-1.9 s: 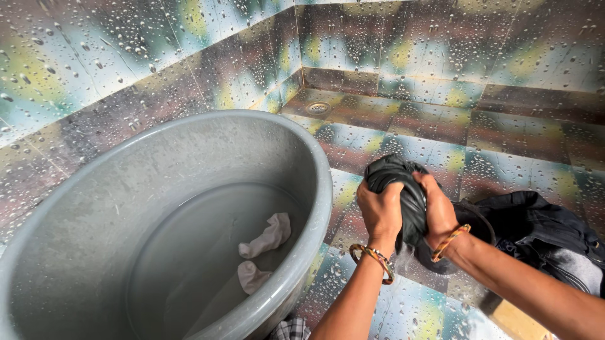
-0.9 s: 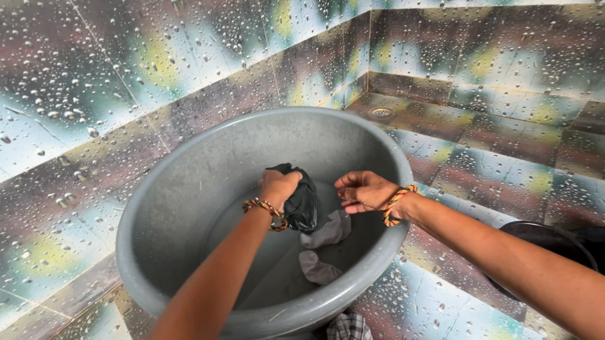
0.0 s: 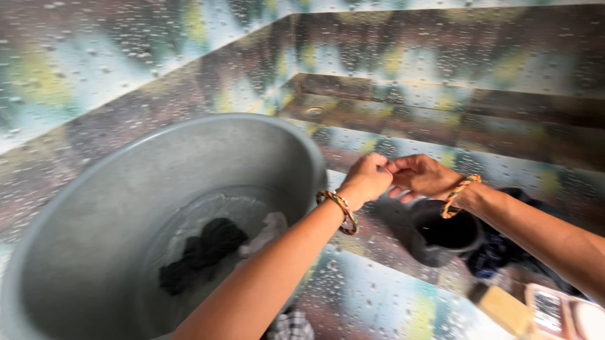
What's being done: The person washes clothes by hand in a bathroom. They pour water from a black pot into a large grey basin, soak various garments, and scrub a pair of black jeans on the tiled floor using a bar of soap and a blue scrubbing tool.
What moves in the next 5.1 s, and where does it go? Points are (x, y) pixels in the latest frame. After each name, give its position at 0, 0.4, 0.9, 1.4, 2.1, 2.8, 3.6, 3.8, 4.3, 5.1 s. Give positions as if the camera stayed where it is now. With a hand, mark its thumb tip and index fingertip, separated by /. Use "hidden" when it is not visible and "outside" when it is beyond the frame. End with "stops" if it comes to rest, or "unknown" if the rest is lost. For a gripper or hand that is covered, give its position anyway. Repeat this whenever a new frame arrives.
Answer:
navy blue garment: (487, 258) (487, 258) (494, 256) (516, 239) (448, 203) (380, 180) (384, 187) (389, 183) (389, 192) (375, 237)
left hand: (389, 173)/(387, 167) (472, 222)/(471, 219) (482, 240)/(482, 232) (469, 230)/(465, 219) (420, 188)/(409, 171) (366, 162)/(361, 168) (368, 170)/(385, 171) (372, 169)/(383, 172) (374, 162)/(386, 177) (389, 211)/(366, 210)
right hand: (391, 180)/(382, 179) (481, 227)/(475, 229) (503, 286)/(494, 279) (501, 213)/(511, 211) (457, 152)/(459, 155) (380, 164)/(379, 159) (377, 194)/(377, 181) (377, 175)/(376, 174) (389, 155)/(381, 173) (462, 195)/(460, 185)

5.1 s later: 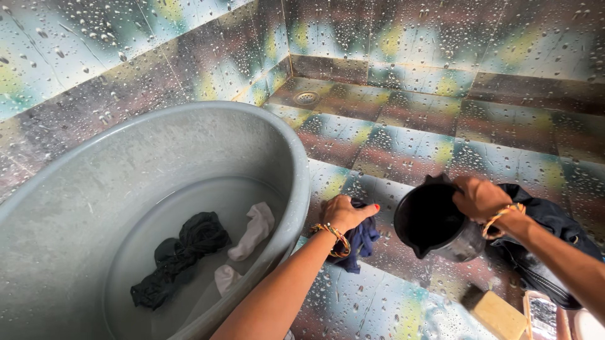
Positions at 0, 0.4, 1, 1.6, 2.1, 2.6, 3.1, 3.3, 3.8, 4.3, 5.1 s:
dark green garment: (181, 257) (181, 257) (181, 257) (181, 257) (181, 257) (181, 257) (181, 257) (184, 252) (184, 260) (153, 280) (172, 253)
navy blue garment: (357, 238) (354, 255) (359, 260) (364, 248) (351, 256) (314, 288) stops
black plastic pot: (438, 221) (415, 194) (395, 174) (400, 155) (349, 145) (192, 137) (204, 202) (206, 178) (217, 185) (209, 252) (240, 167)
left hand: (374, 210)/(350, 208) (367, 227)/(361, 218) (376, 223)/(373, 218) (386, 202)/(381, 198) (351, 216)/(348, 211) (264, 212)/(266, 214) (177, 246)/(180, 242) (194, 239)/(198, 230) (195, 283)/(188, 277) (162, 246)/(153, 250) (199, 159)/(213, 148)
right hand: (453, 192)/(452, 181) (428, 166)/(421, 145) (394, 151)/(383, 131) (395, 138)/(380, 109) (384, 108)/(383, 86) (242, 108)/(242, 81) (211, 177)/(207, 172) (208, 183)/(200, 179) (225, 192)/(215, 187) (211, 238)/(203, 236) (281, 120)/(284, 113)

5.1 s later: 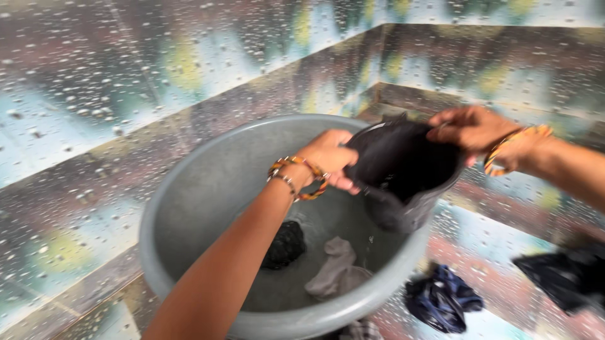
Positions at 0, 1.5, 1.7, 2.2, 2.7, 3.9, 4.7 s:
navy blue garment: (441, 297) (448, 305) (453, 301) (501, 257) (551, 264) (563, 259) (514, 284)
black plastic pot: (402, 173) (553, 282) stops
left hand: (355, 161)/(361, 155) (464, 312)/(435, 274) (455, 287)/(449, 281) (473, 232)/(480, 222) (504, 259)/(495, 236) (503, 282)/(489, 263) (504, 276)/(492, 263)
right hand: (430, 138)/(426, 133) (555, 247)/(547, 232) (521, 239)/(510, 227) (554, 266)/(523, 245) (566, 257)/(552, 241) (579, 245)/(550, 230) (508, 306)/(503, 300)

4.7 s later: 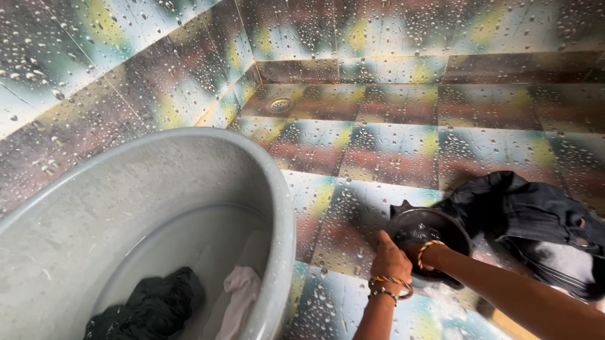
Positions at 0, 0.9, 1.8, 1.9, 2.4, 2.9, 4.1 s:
navy blue garment: (416, 247) (440, 212) (422, 208) (413, 203) (387, 214) (410, 217) (389, 185)
left hand: (400, 252)/(388, 241) (437, 243)/(418, 221) (371, 190)/(391, 192) (372, 205)/(413, 217) (405, 217)/(404, 221) (435, 242)/(418, 217) (373, 218)/(372, 161)
right hand: (412, 278)/(408, 272) (453, 187)/(442, 176) (434, 204)/(414, 177) (428, 203)/(409, 176) (450, 225)/(405, 197) (425, 229)/(406, 203) (384, 225)/(375, 166)

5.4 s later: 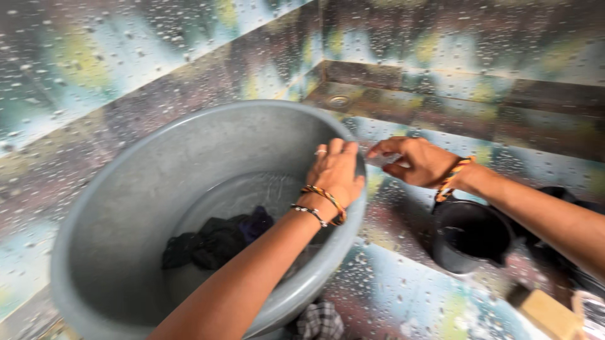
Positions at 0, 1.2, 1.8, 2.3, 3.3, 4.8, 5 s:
black plastic pot: (470, 236) (470, 236) (470, 236) (470, 236) (476, 237) (448, 182) (435, 190)
white plaid cloth: (320, 321) (320, 321) outside (425, 288) (429, 261) (426, 273) (428, 277)
left hand: (360, 182)/(353, 148) outside/(331, 331) outside (383, 280)/(360, 245) (402, 206)/(386, 202) (409, 229)/(395, 222) (406, 231)/(385, 225)
right hand: (387, 172)/(372, 155) (368, 305)/(352, 302) outside (413, 250)/(384, 226) (504, 224)/(499, 213) (467, 155)/(456, 141) (451, 160)/(445, 148)

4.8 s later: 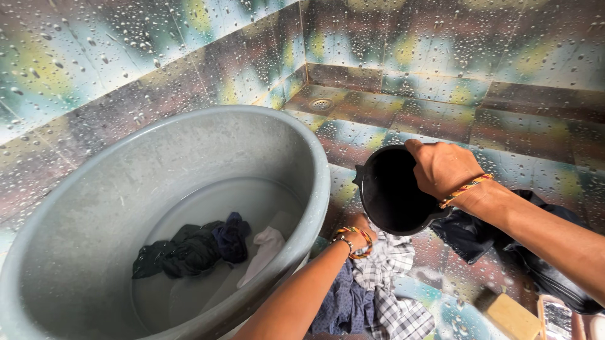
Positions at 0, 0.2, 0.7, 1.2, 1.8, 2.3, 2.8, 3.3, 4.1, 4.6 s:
black plastic pot: (401, 190) (388, 197) (399, 186) (457, 191) (449, 197) (422, 192) (406, 179) (413, 170) (427, 174) (520, 199)
black jeans: (525, 247) (525, 247) (525, 247) (525, 247) (543, 234) (495, 181) (446, 215) (446, 231) (446, 241) (443, 221)
left hand: (378, 234)/(366, 226) (373, 236)/(354, 230) (377, 205)/(377, 202) (437, 189)/(429, 178) (432, 194)/(425, 177) (406, 188)/(395, 172) (392, 179)/(377, 160) (414, 181)/(413, 145) (420, 180)/(397, 167) (453, 242)/(439, 210)
right hand: (419, 163)/(410, 149) (405, 168)/(400, 155) (434, 161)/(425, 152) (492, 175)/(486, 169) (537, 282)/(533, 236) (518, 172)/(523, 178) (467, 236)/(465, 248) (429, 222)/(435, 222) (470, 182)/(453, 196) (550, 206)/(559, 208)

